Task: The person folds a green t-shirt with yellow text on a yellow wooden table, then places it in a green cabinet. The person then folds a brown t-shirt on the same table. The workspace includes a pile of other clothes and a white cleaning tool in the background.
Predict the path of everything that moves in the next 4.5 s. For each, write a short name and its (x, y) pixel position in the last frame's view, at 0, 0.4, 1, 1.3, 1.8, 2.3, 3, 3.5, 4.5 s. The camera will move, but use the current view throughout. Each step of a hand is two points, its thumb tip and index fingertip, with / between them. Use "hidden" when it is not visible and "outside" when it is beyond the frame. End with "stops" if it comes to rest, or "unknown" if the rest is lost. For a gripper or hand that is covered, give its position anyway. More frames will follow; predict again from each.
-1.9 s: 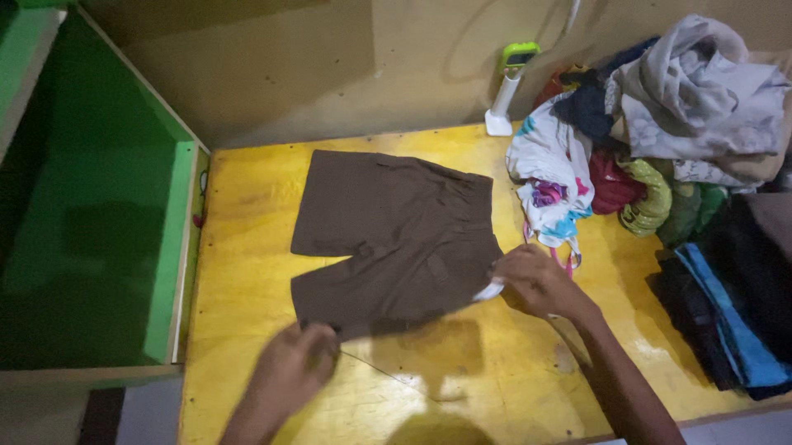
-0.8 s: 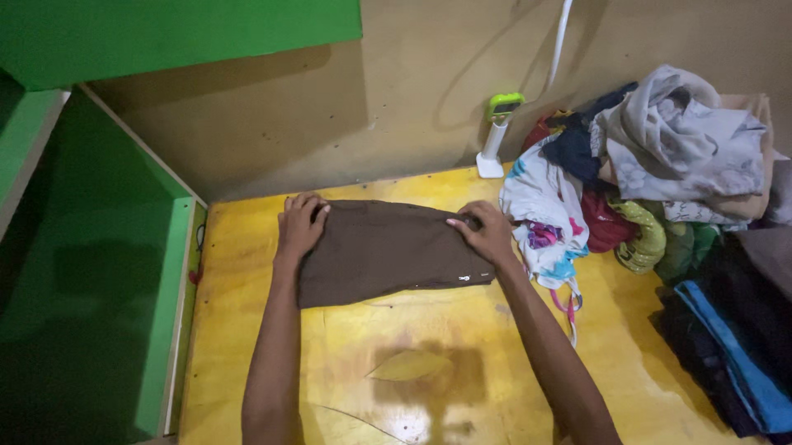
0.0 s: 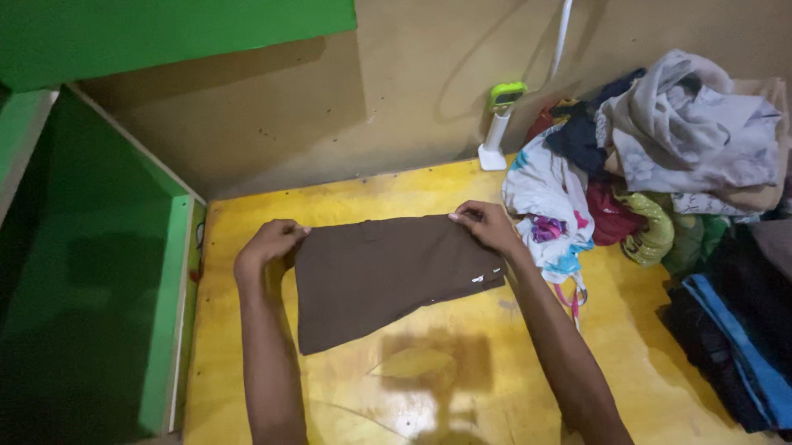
brown shorts: (390, 272) (386, 276) (389, 277) (389, 277) (389, 277) (389, 277) (366, 303) (387, 307) (386, 304)
left hand: (307, 226)/(304, 236) (380, 235)/(369, 215) (348, 254)/(335, 225) (342, 254)/(330, 225) (344, 255)/(330, 228) (343, 256)/(330, 229) (382, 279)/(357, 248) (356, 239)/(349, 231) (313, 227)/(308, 230)
right hand: (453, 218)/(457, 217) (392, 255)/(392, 226) (431, 248)/(437, 218) (432, 245)/(440, 214) (435, 244)/(443, 215) (434, 247)/(442, 218) (431, 341)/(441, 296) (402, 220)/(419, 215) (416, 210)/(420, 213)

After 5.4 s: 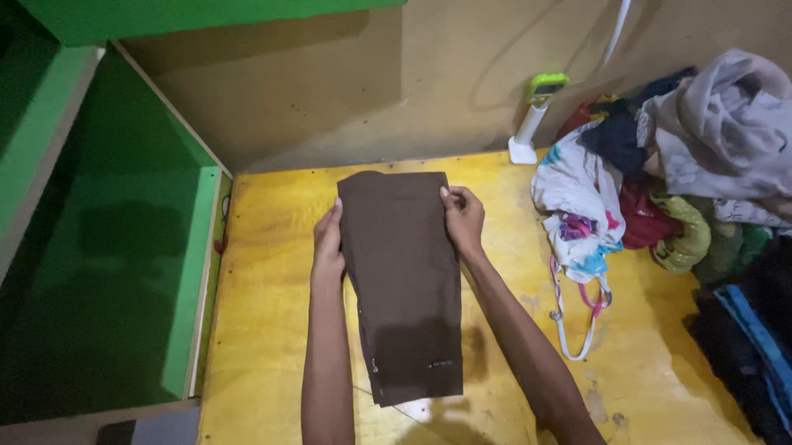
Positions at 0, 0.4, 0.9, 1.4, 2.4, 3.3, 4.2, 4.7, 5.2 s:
brown shorts: (405, 284) (404, 282) (406, 285) (405, 286) (408, 286) (404, 277) (411, 282) (402, 218) (403, 218)
left hand: (339, 199)/(348, 201) (342, 199)/(349, 197) (344, 197)/(347, 206) (348, 205)/(352, 206) (351, 194)/(337, 200) (391, 202)/(373, 176) (365, 334)/(386, 314) (371, 204)/(358, 216) (372, 206)/(359, 214)
right hand: (444, 189)/(445, 193) (445, 190)/(447, 191) (445, 191)/(448, 191) (445, 193)/(452, 190) (442, 192)/(447, 192) (401, 202)/(413, 173) (475, 319)/(450, 309) (436, 199)/(446, 208) (433, 211)/(458, 197)

